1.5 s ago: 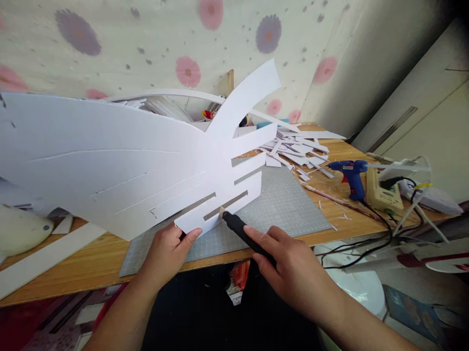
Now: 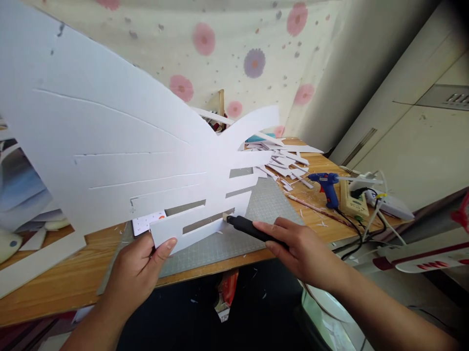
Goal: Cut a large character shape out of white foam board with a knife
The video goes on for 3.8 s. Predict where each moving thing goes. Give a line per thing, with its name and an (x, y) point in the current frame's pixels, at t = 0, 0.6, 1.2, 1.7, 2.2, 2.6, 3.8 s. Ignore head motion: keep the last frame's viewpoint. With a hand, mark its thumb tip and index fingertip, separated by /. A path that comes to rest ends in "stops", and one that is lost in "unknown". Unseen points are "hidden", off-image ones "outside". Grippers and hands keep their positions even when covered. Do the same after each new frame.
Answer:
black utility knife: (255, 231) (250, 239) (251, 242) (262, 234) (262, 234) (260, 235) (262, 244)
left hand: (172, 240)/(168, 252) (177, 245)/(167, 264) (178, 247)/(168, 265) stops
right hand: (269, 244)/(251, 224) (265, 251)/(247, 232) (264, 254)/(246, 234) (276, 246)/(258, 228) (275, 245)/(258, 227) (274, 250)/(258, 228) (269, 252)/(258, 244)

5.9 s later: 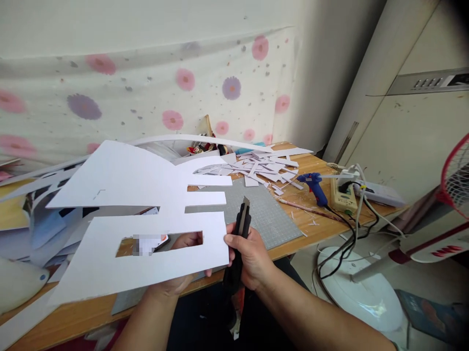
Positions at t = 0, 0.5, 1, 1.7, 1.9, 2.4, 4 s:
white foam board character cutout: (163, 191) (193, 187) (185, 185) (189, 189) (191, 189) (189, 188) (213, 258)
black utility knife: (238, 244) (242, 246) (250, 243) (231, 262) (233, 259) (234, 259) (283, 258)
left hand: (210, 248)/(222, 235) (207, 240)/(209, 232) (198, 241)/(195, 232) (196, 246)/(190, 228) (196, 245)/(189, 230) (194, 252)/(189, 242) (150, 259)/(146, 270)
right hand: (224, 236)/(225, 234) (226, 237)/(229, 239) (232, 238)/(236, 238) (217, 287)/(223, 260) (217, 287)/(224, 260) (222, 274)/(227, 254) (265, 245)/(259, 245)

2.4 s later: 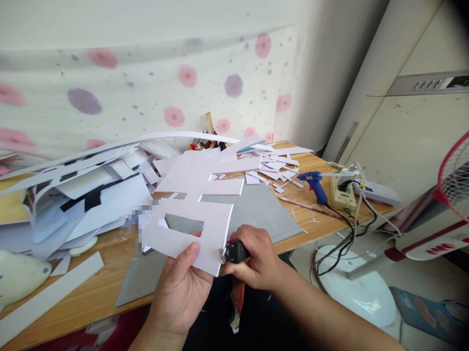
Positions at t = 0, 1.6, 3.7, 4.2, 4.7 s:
white foam board character cutout: (192, 183) (214, 252) (225, 212) stops
black utility knife: (237, 252) (284, 252) (282, 245) stops
left hand: (200, 244)/(194, 235) (154, 252)/(150, 263) unknown
right hand: (227, 265)/(230, 247) (267, 239)/(260, 239) (272, 248)/(271, 240) stops

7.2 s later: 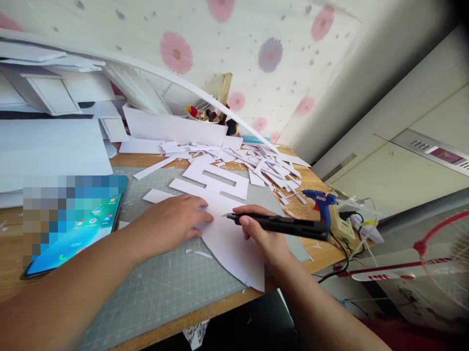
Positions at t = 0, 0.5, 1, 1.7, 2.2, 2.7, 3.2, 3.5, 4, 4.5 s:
black utility knife: (280, 224) (275, 234) (265, 241) (262, 253) (271, 253) (279, 257) (291, 261) (300, 267) (319, 271) (342, 264)
left hand: (195, 230)/(210, 224) (195, 231)/(210, 225) (197, 233)/(210, 235) (201, 228)/(211, 232) (194, 228)/(211, 231) (194, 227)/(211, 229) stops
right hand: (238, 220)/(234, 214) (232, 231)/(237, 225) (228, 235)/(231, 226) (230, 243)/(229, 235) (239, 251)/(233, 241) (247, 254)/(239, 245) (259, 262)/(250, 252) (266, 265)/(257, 257) (285, 269)/(274, 266) (306, 276)/(295, 270)

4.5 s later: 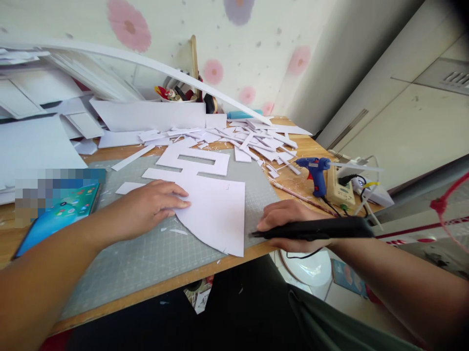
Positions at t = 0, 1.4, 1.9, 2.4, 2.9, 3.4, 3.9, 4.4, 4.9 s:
black utility knife: (314, 230) (284, 220) (233, 186) (233, 189) (233, 190) (233, 190) (235, 195) (242, 196) (252, 198)
left hand: (174, 208)/(188, 208) (177, 221)/(191, 213) (170, 211)/(192, 214) (168, 211)/(191, 214) (166, 209)/(192, 213) (164, 209)/(191, 212) (161, 209)/(192, 212) stops
right hand: (276, 245)/(264, 240) (245, 214)/(248, 201) (202, 200)/(208, 198) (202, 202)/(207, 201) (204, 204)/(207, 202) (204, 203)/(208, 202) (207, 207)/(210, 205) (214, 208)/(225, 208) (224, 209)/(234, 208)

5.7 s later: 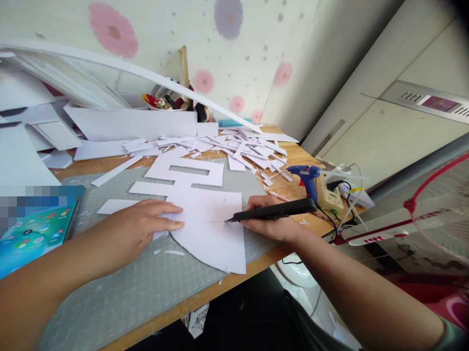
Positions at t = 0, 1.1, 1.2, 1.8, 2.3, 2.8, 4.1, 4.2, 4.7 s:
black utility knife: (272, 212) (282, 185) (261, 180) (221, 185) (225, 190) (230, 191) (236, 191) (236, 191) (242, 191)
left hand: (146, 224)/(181, 228) (165, 233)/(188, 224) (165, 236)/(189, 226) (160, 236)/(185, 230) (159, 237)/(187, 229) stops
right hand: (242, 224)/(248, 223) (249, 194)/(244, 185) (230, 193)/(226, 182) (194, 201)/(190, 192) (196, 204)/(191, 197) (202, 206)/(197, 199) (211, 205)/(202, 199) (213, 206)/(203, 199) (216, 204)/(208, 199)

